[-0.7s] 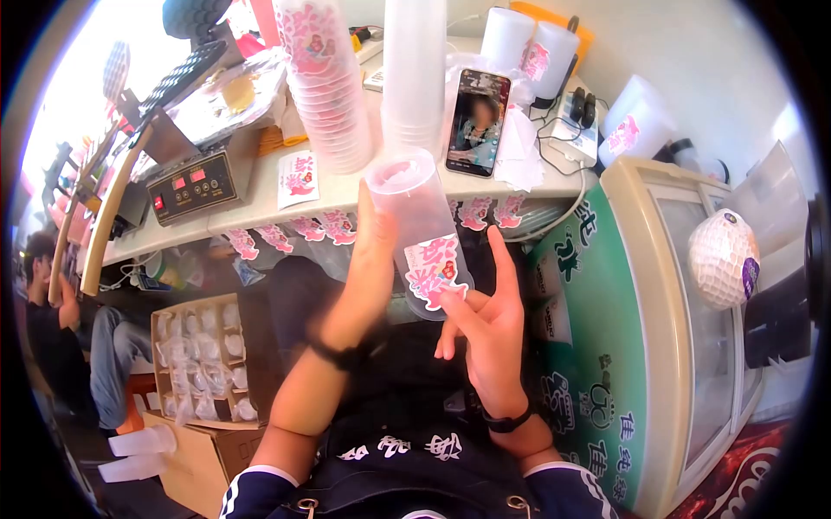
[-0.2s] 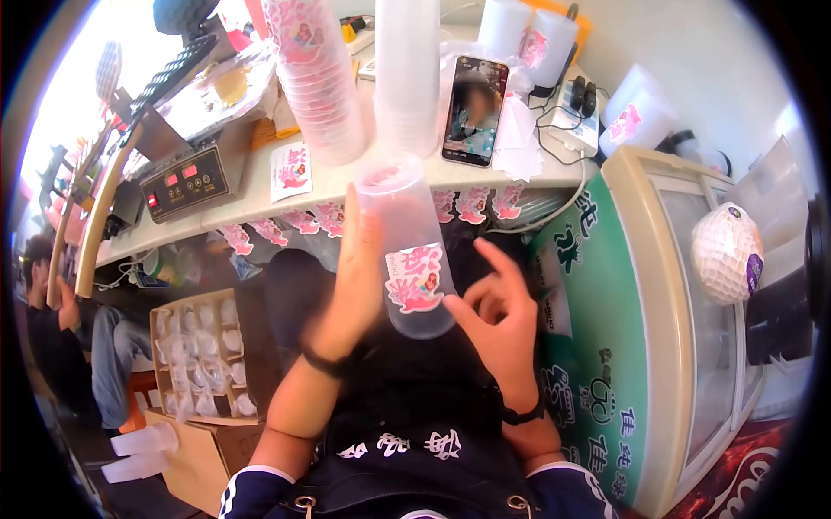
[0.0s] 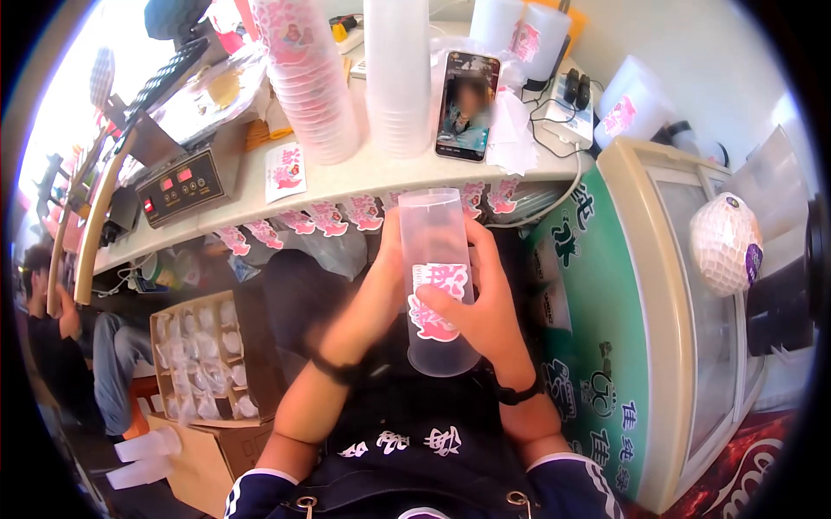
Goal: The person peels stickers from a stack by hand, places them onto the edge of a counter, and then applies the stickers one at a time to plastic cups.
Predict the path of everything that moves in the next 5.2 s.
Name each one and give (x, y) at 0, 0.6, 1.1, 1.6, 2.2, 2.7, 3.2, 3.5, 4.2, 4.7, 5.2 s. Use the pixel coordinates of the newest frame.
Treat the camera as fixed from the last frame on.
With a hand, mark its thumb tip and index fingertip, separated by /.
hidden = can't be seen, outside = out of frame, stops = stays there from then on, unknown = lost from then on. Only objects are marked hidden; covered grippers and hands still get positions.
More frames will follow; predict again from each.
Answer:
translucent plastic cup: (436, 282) (427, 298) (423, 290) (285, 138) hidden hidden hidden hidden hidden hidden hidden
pink logo sticker: (438, 301) (425, 327) (427, 306) (256, 166) hidden hidden hidden hidden hidden hidden hidden
translucent plastic cup: hidden hidden hidden hidden hidden hidden hidden hidden hidden (456, 56) (437, 203)
pink logo sticker: (503, 195) (503, 195) (503, 195) (503, 195) (503, 195) (505, 198) (526, 183) (539, 184) (583, 236) (605, 315) (453, 232)
left hand: (386, 228)/(426, 198) (436, 287)/(420, 215) (396, 262)/(398, 216) (234, 172)/(242, 123) unknown
right hand: (418, 292)/(457, 216) (431, 295)/(441, 253) (429, 344)/(447, 237) (491, 245)/(506, 214) (506, 204)/(503, 210) (508, 204)/(507, 210) (529, 180)/(526, 187) (550, 180)/(543, 183) (581, 239)/(575, 230) (605, 285)/(580, 280) (493, 287)/(453, 264)

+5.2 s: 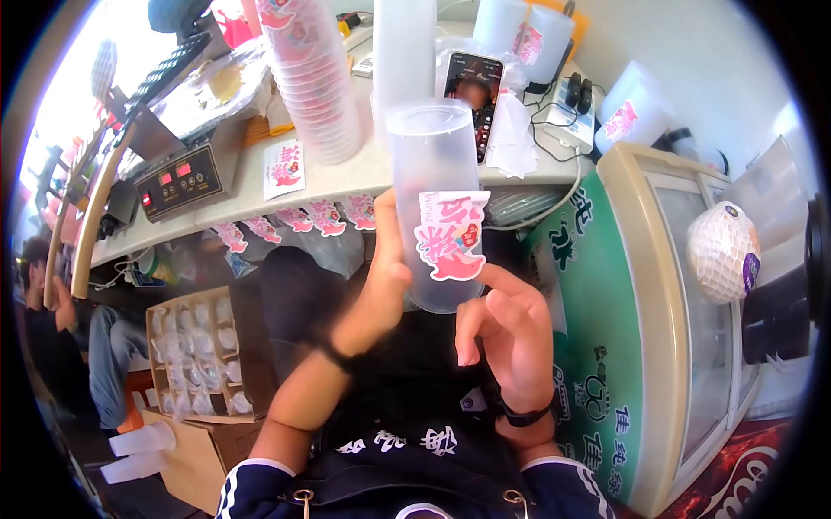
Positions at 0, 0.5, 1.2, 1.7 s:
translucent plastic cup: (436, 205) (431, 226) (454, 292) (451, 309)
pink logo sticker: (452, 235) (444, 245) (454, 311) (453, 324)
left hand: (407, 254)/(413, 178) (435, 256)/(412, 200) (461, 334)/(438, 263) (456, 347)/(436, 280)
right hand: (490, 291)/(450, 267) (474, 295)/(443, 283) (442, 267)/(479, 213) (445, 273)/(478, 234)

